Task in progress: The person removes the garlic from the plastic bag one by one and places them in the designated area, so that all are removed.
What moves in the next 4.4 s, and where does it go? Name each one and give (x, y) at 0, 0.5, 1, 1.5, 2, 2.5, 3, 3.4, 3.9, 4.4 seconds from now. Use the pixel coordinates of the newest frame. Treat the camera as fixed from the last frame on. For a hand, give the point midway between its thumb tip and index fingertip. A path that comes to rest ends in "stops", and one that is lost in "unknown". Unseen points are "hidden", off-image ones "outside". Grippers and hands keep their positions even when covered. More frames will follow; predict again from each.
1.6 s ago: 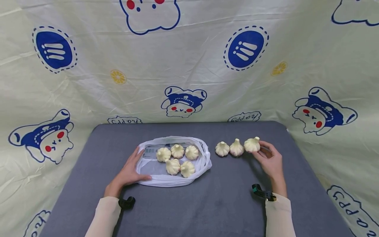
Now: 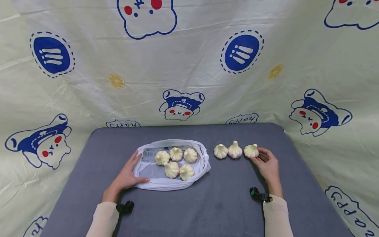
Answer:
right hand: (260, 152) (257, 152) (256, 151) (257, 151) (261, 147) (246, 138) (212, 140) (194, 145) (179, 157) (176, 162)

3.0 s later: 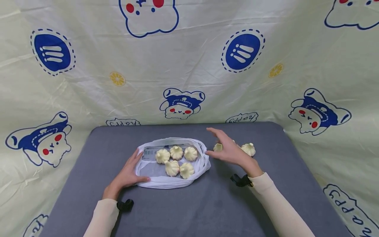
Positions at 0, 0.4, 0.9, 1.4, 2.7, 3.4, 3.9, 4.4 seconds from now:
right hand: (213, 139) (194, 144) (180, 155) (177, 161) (175, 169) (173, 170) (173, 169) (175, 165)

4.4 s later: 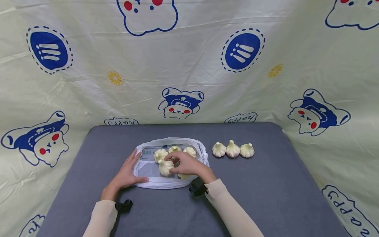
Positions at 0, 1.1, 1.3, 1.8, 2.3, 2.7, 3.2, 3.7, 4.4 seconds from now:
white garlic bulb: (166, 167) (175, 159) (179, 157) (194, 151) (213, 147) (229, 145) (241, 142) (251, 142) (264, 143)
right hand: (174, 165) (184, 157) (188, 155) (204, 149) (223, 146) (238, 145) (251, 142) (260, 141) (272, 143)

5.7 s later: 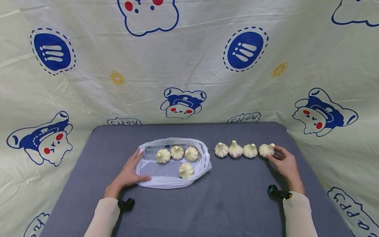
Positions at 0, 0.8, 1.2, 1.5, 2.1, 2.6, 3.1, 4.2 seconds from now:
right hand: (274, 149) (272, 148) (271, 148) (271, 148) (273, 147) (266, 146) (246, 146) (196, 150)

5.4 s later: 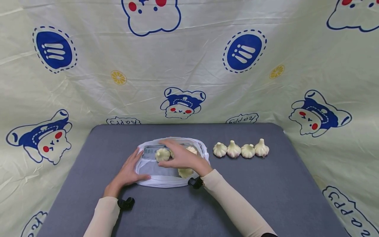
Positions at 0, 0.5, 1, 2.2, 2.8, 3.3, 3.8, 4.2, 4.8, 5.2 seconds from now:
white garlic bulb: (162, 155) (162, 156) (159, 159) (157, 162) (157, 160) (160, 159) (166, 157) (174, 155) (192, 151) (206, 151)
right hand: (166, 151) (164, 156) (164, 159) (165, 160) (165, 158) (168, 157) (174, 156) (182, 155) (200, 151) (214, 150)

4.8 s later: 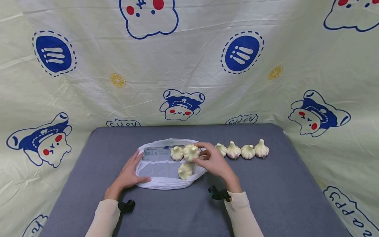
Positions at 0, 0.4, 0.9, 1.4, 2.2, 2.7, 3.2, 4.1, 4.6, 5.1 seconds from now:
white garlic bulb: (191, 153) (205, 152) (217, 154) (220, 160) (219, 164) stops
right hand: (200, 152) (214, 151) (225, 154) (228, 159) (228, 163) (227, 164) (229, 163) (228, 163) (228, 162) (228, 158)

